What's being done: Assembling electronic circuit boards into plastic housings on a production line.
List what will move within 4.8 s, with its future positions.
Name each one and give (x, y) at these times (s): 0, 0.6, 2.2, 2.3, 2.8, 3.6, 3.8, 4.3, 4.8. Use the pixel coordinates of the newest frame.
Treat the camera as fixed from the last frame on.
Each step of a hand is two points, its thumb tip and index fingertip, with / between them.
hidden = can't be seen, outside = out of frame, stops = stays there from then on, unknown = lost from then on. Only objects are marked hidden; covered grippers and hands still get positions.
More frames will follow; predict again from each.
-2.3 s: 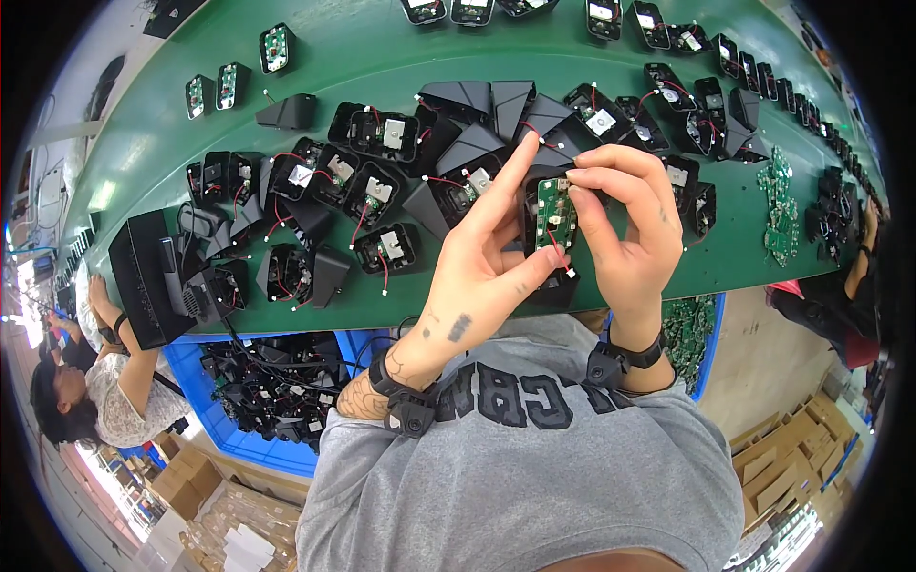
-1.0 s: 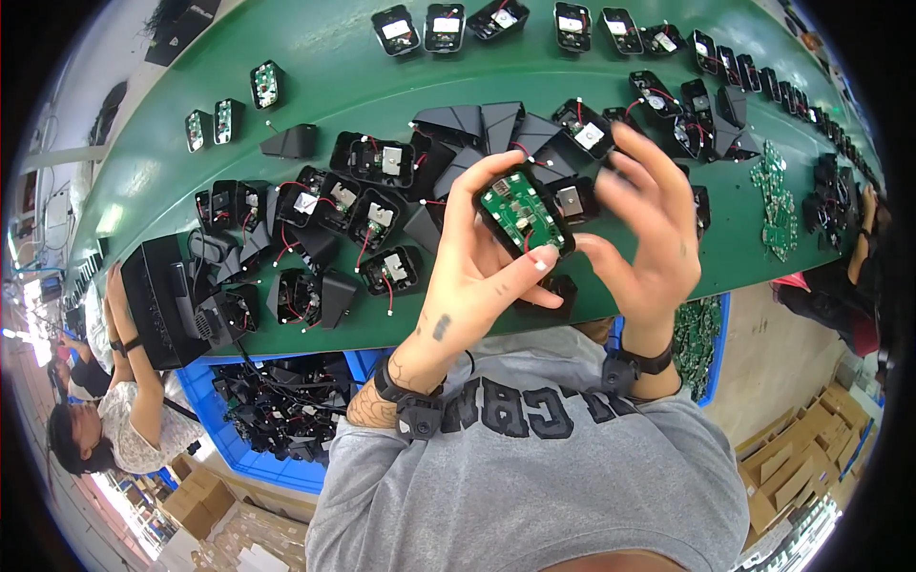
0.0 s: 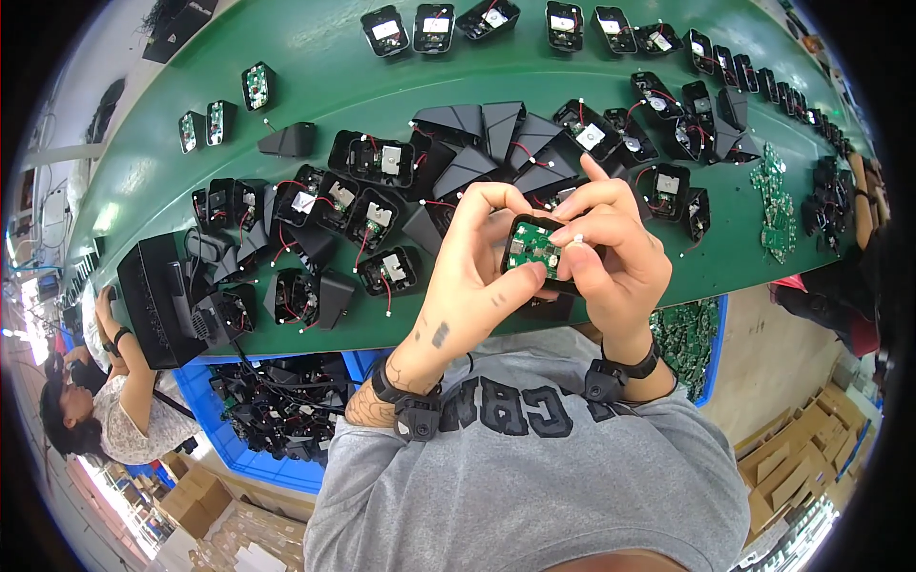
black plastic housing: (544, 253) (537, 247) (527, 245) (529, 246) (521, 238) (520, 235) (522, 235) (521, 279) (515, 256)
green circuit board: (540, 252) (534, 246) (523, 248) (524, 249) (521, 243) (532, 245) (529, 254) (519, 278) (522, 256)
left hand: (542, 265)/(525, 203) (532, 255)/(538, 198) (517, 269)/(519, 190) (518, 272)/(526, 193) (523, 267)/(524, 193) (527, 273)/(521, 201) (524, 262)/(526, 200) (500, 257)/(526, 246) (516, 265)/(522, 215)
right hand: (562, 246)/(564, 240) (580, 263)/(580, 244) (564, 263)/(571, 258) (565, 262)/(574, 258) (567, 256)/(576, 248) (572, 250)/(564, 244) (568, 251)/(565, 242) (584, 297)/(558, 275) (562, 274)/(563, 266)

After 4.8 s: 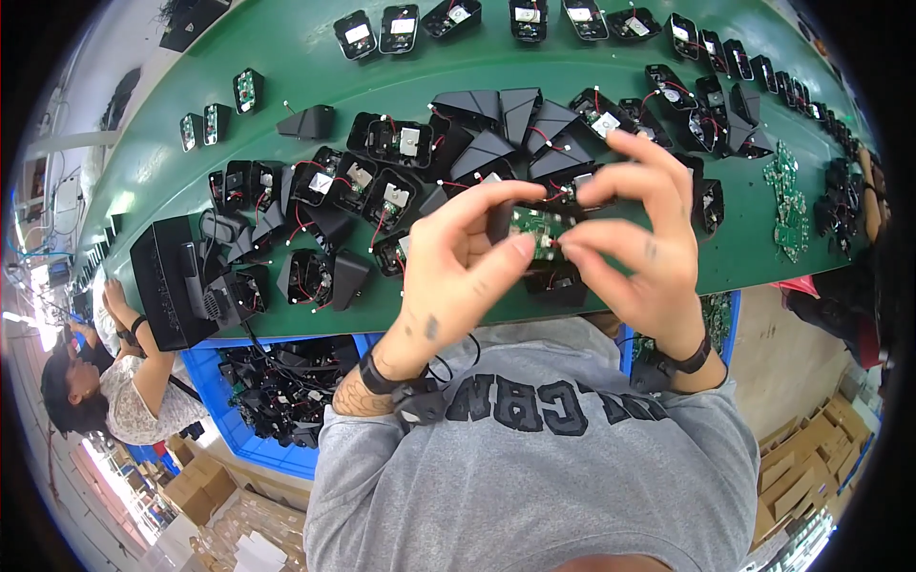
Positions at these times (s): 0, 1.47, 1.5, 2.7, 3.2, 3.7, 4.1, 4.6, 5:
black plastic housing: (531, 233) hidden hidden (257, 79) stops
green circuit board: (538, 233) hidden hidden (252, 80) stops
black plastic housing: (355, 34) (334, 35) (336, 40) (498, 193) (530, 221) (532, 222) (534, 222) (529, 217) (528, 218)
green circuit board: hidden hidden hidden (582, 234) (555, 224) (537, 223) (539, 223) (535, 218) (530, 217)
left hand: (532, 243)/(538, 195) (319, 52)/(309, 38) (323, 49)/(311, 31) (494, 214)/(483, 141) (524, 253)/(508, 155) (532, 275)/(508, 150) (536, 274)/(514, 156) (540, 262)/(504, 151) (540, 256)/(506, 153)
right hand: (578, 256)/(579, 246) (776, 171)/(786, 168) (778, 175)/(788, 170) (602, 204)/(594, 180) (575, 199)/(567, 173) (557, 204)/(551, 175) (556, 198)/(551, 176) (550, 191)/(543, 167) (550, 190)/(545, 153)

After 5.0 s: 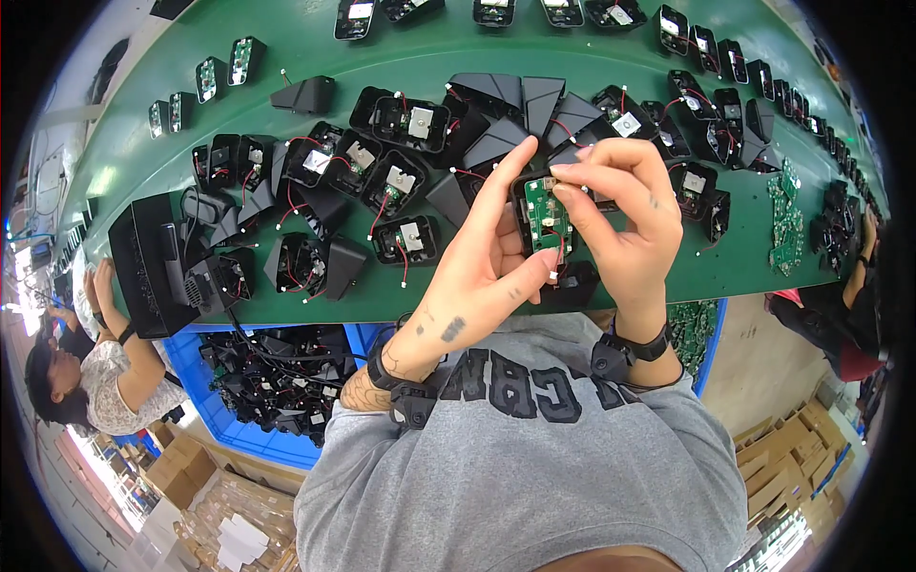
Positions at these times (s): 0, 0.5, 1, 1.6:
black plastic housing: (542, 216) (552, 218) (562, 225) (563, 220)
green circuit board: (547, 216) (554, 221) (564, 228) (562, 224)
right hand: (568, 189)/(570, 153) (551, 221)/(543, 157) (559, 233)/(545, 157) (560, 219)/(564, 149)

